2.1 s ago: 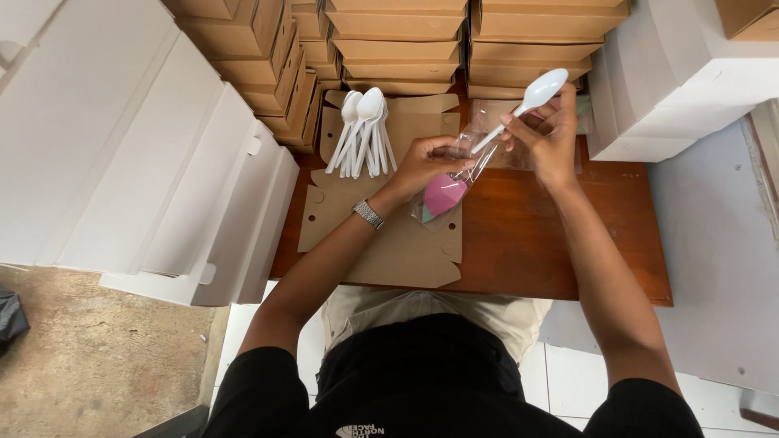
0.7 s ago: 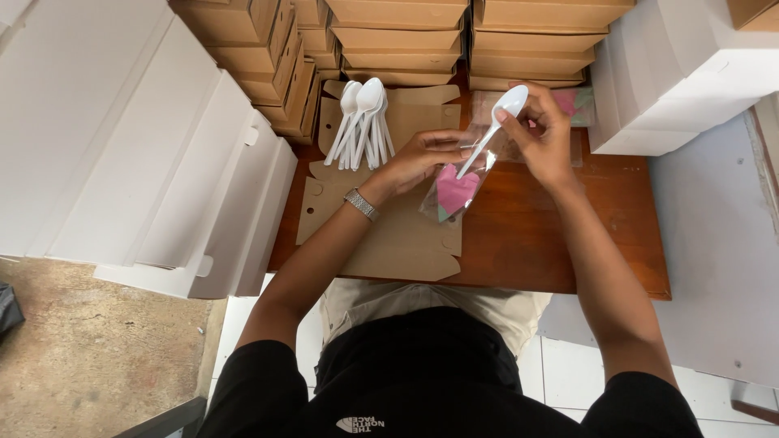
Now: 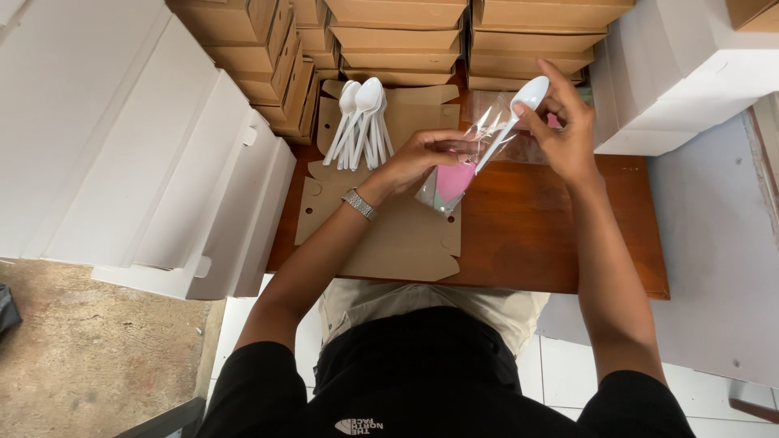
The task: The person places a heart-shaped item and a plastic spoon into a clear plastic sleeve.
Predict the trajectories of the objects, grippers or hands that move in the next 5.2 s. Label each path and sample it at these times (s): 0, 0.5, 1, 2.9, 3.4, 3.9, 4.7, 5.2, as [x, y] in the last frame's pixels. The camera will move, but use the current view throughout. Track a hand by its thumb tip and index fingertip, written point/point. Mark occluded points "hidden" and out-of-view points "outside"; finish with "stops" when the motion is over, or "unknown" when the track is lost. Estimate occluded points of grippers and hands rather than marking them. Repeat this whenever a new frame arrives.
white plastic spoon: [512, 123] [509, 121] [485, 139] [459, 156] [448, 145] [439, 120] [445, 132] [445, 135]
clear sleeve with pink heart: [463, 163] [466, 157] [465, 153] [458, 152] [447, 143] [443, 110] [449, 125] [450, 125]
wooden toothpick: hidden hidden hidden hidden hidden hidden [484, 69] [472, 89]
left hand: [463, 164]/[477, 137] [468, 168]/[481, 141] [472, 157]/[481, 133] [479, 151]/[472, 129] [466, 145]/[459, 119] [459, 119]/[446, 90] [463, 134]/[463, 105] [464, 140]/[464, 108]
right hand: [516, 109]/[540, 60] [515, 104]/[531, 68] [512, 100]/[512, 90] unknown

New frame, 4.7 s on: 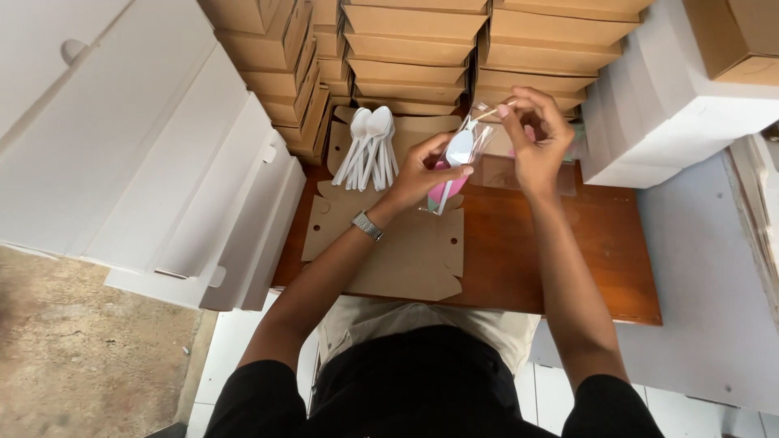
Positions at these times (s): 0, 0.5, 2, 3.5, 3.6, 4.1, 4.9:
white plastic spoon: [454, 168] [454, 171] [459, 159] [469, 155] [467, 153] [461, 160] [460, 163]
clear sleeve with pink heart: [458, 162] [459, 162] [458, 152] [473, 155] [473, 153] [466, 161] [466, 162]
wooden toothpick: [493, 112] [480, 130] [461, 171] [463, 187] [461, 190] [453, 194] [457, 199]
left hand: [472, 171]/[471, 144] [473, 177]/[473, 147] [466, 173]/[462, 140] [469, 161]/[466, 146] [467, 160]/[464, 147] [466, 155]/[462, 150] [460, 149]/[456, 142]
right hand: [501, 106]/[512, 93] [484, 118]/[491, 117] [474, 132]/[474, 128] [475, 158]/[477, 164] [474, 156]/[476, 166] [471, 156]/[475, 162] [482, 152]/[483, 155]

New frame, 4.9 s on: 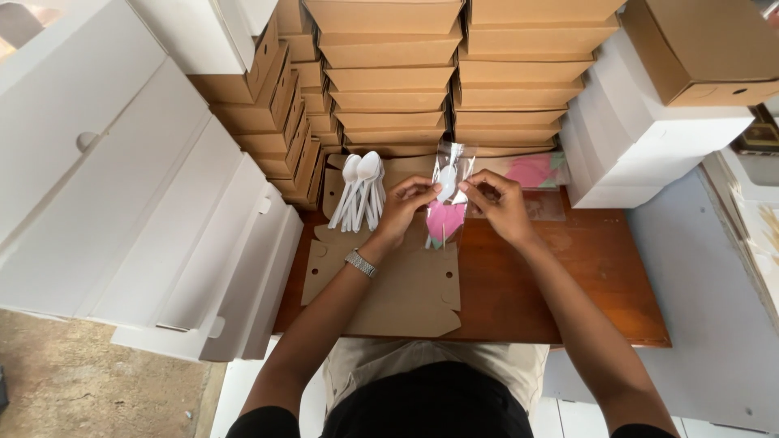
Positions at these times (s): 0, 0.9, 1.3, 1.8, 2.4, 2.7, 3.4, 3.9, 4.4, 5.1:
white plastic spoon: [443, 198] [445, 201] [448, 201] [444, 206] [445, 202] [455, 194] [449, 195] [447, 193] [451, 176] [469, 170]
clear sleeve with pink heart: [448, 197] [446, 196] [450, 197] [446, 202] [449, 198] [461, 190] [442, 192] [440, 188] [447, 169] [468, 162]
wooden toothpick: [443, 232] [445, 234] [454, 232] [446, 235] [450, 235] [458, 225] hidden hidden hidden hidden
left hand: [441, 186]/[438, 179] [439, 183]/[436, 178] [439, 185]/[436, 179] [439, 185]/[436, 178] [437, 187]/[431, 179] [442, 190]/[436, 179] [448, 189]/[439, 172] [445, 191]/[437, 176] [451, 195]/[447, 175] [466, 216]/[461, 206]

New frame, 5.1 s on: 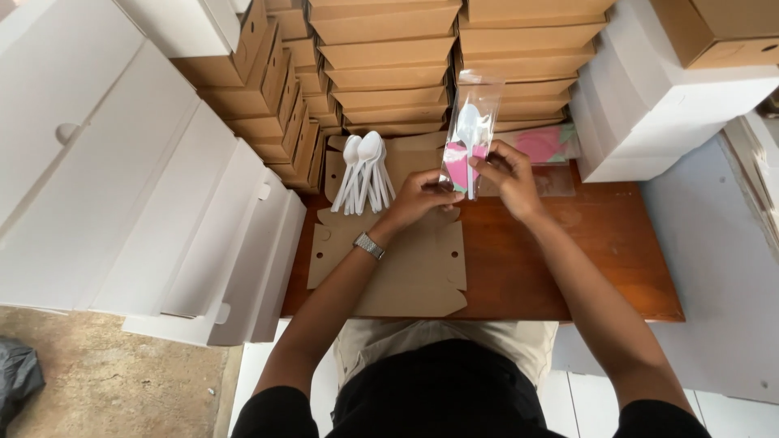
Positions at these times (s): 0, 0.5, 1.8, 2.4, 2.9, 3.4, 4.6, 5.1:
white plastic spoon: [470, 146] [443, 181] [431, 183] [428, 177] stops
clear sleeve with pink heart: [469, 137] [439, 178] [435, 178] [434, 177] [424, 183] stops
clear sleeve with pink heart: hidden hidden [522, 140] [506, 137] [464, 155] [423, 183] [448, 276] [447, 214]
left hand: [467, 197]/[462, 186] [445, 170]/[439, 161] [447, 182]/[442, 169] [446, 177]/[451, 169] [459, 198]/[456, 191] [435, 172]/[434, 160] [447, 279]/[462, 277] [463, 197]/[467, 185]
right hand: [469, 162]/[473, 157] [451, 182]/[452, 180] [501, 159]/[498, 154] [506, 139]/[506, 136] [470, 153]/[471, 139] [482, 148]/[461, 159] [356, 174]/[354, 176] [482, 136]/[480, 125]

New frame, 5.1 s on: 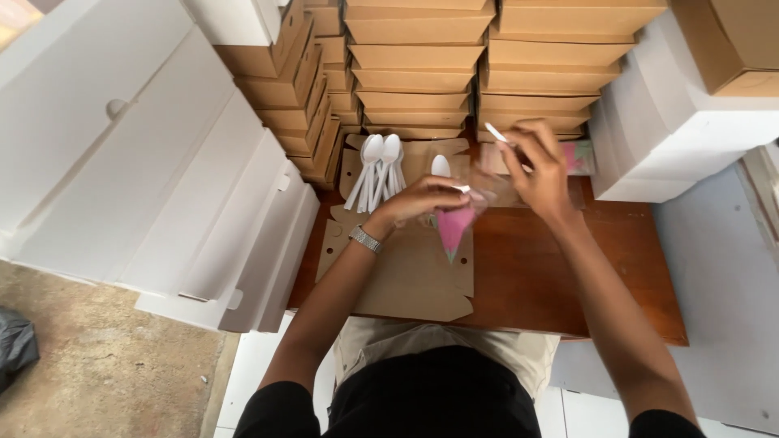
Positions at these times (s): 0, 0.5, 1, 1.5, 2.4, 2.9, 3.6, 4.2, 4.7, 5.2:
clear sleeve with pink heart: [459, 215] [452, 191] [456, 193] [457, 198] [469, 209] [464, 217] [465, 213] [470, 207] stops
white plastic spoon: [509, 144] [540, 125] [547, 125] [554, 129] [526, 146] [513, 159] [507, 168] [487, 192] [480, 199] [471, 211]
left hand: [477, 200]/[481, 190] [459, 166]/[464, 165] [462, 168]/[463, 165] [468, 175]/[471, 177] [483, 198]/[484, 176] [486, 194]/[485, 188] [486, 201]/[488, 190] [485, 197]/[487, 187] [487, 196]/[486, 186] [488, 190]/[486, 182]
right hand: [499, 143]/[499, 133] [530, 161]/[523, 141] [535, 141]/[561, 126] [547, 136]/[536, 126] [520, 155]/[525, 153] [505, 170]/[542, 124] [500, 179]/[518, 128] [514, 161]/[511, 140] [506, 164]/[501, 161] [512, 164]/[506, 159]

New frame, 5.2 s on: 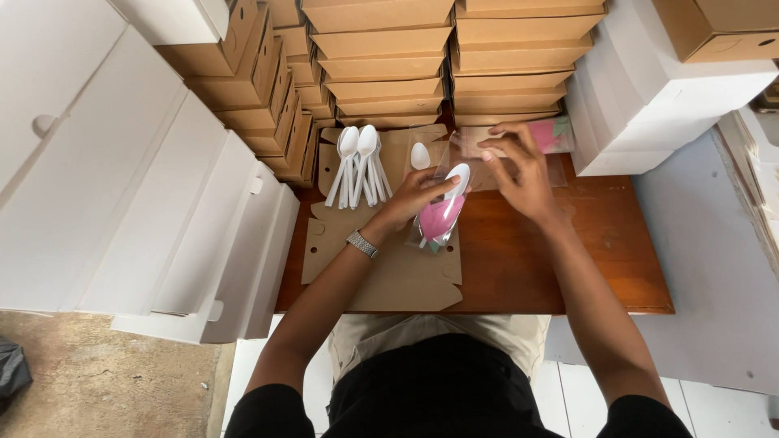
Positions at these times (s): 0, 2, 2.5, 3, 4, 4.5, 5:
clear sleeve with pink heart: [447, 197] [448, 171] [438, 153] [434, 159] [444, 181] [440, 175] [446, 161]
white plastic spoon: [448, 202] [445, 171] [433, 154] [428, 165] [442, 182] [437, 176] [443, 168]
wooden toothpick: hidden hidden [545, 131] [500, 77] [459, 135] [440, 145] hidden
left hand: [463, 180]/[462, 171] [467, 167]/[462, 145] [455, 159]/[450, 131] [453, 173]/[447, 139] [468, 183]/[470, 159] [461, 172]/[459, 145] [457, 167]/[454, 140]

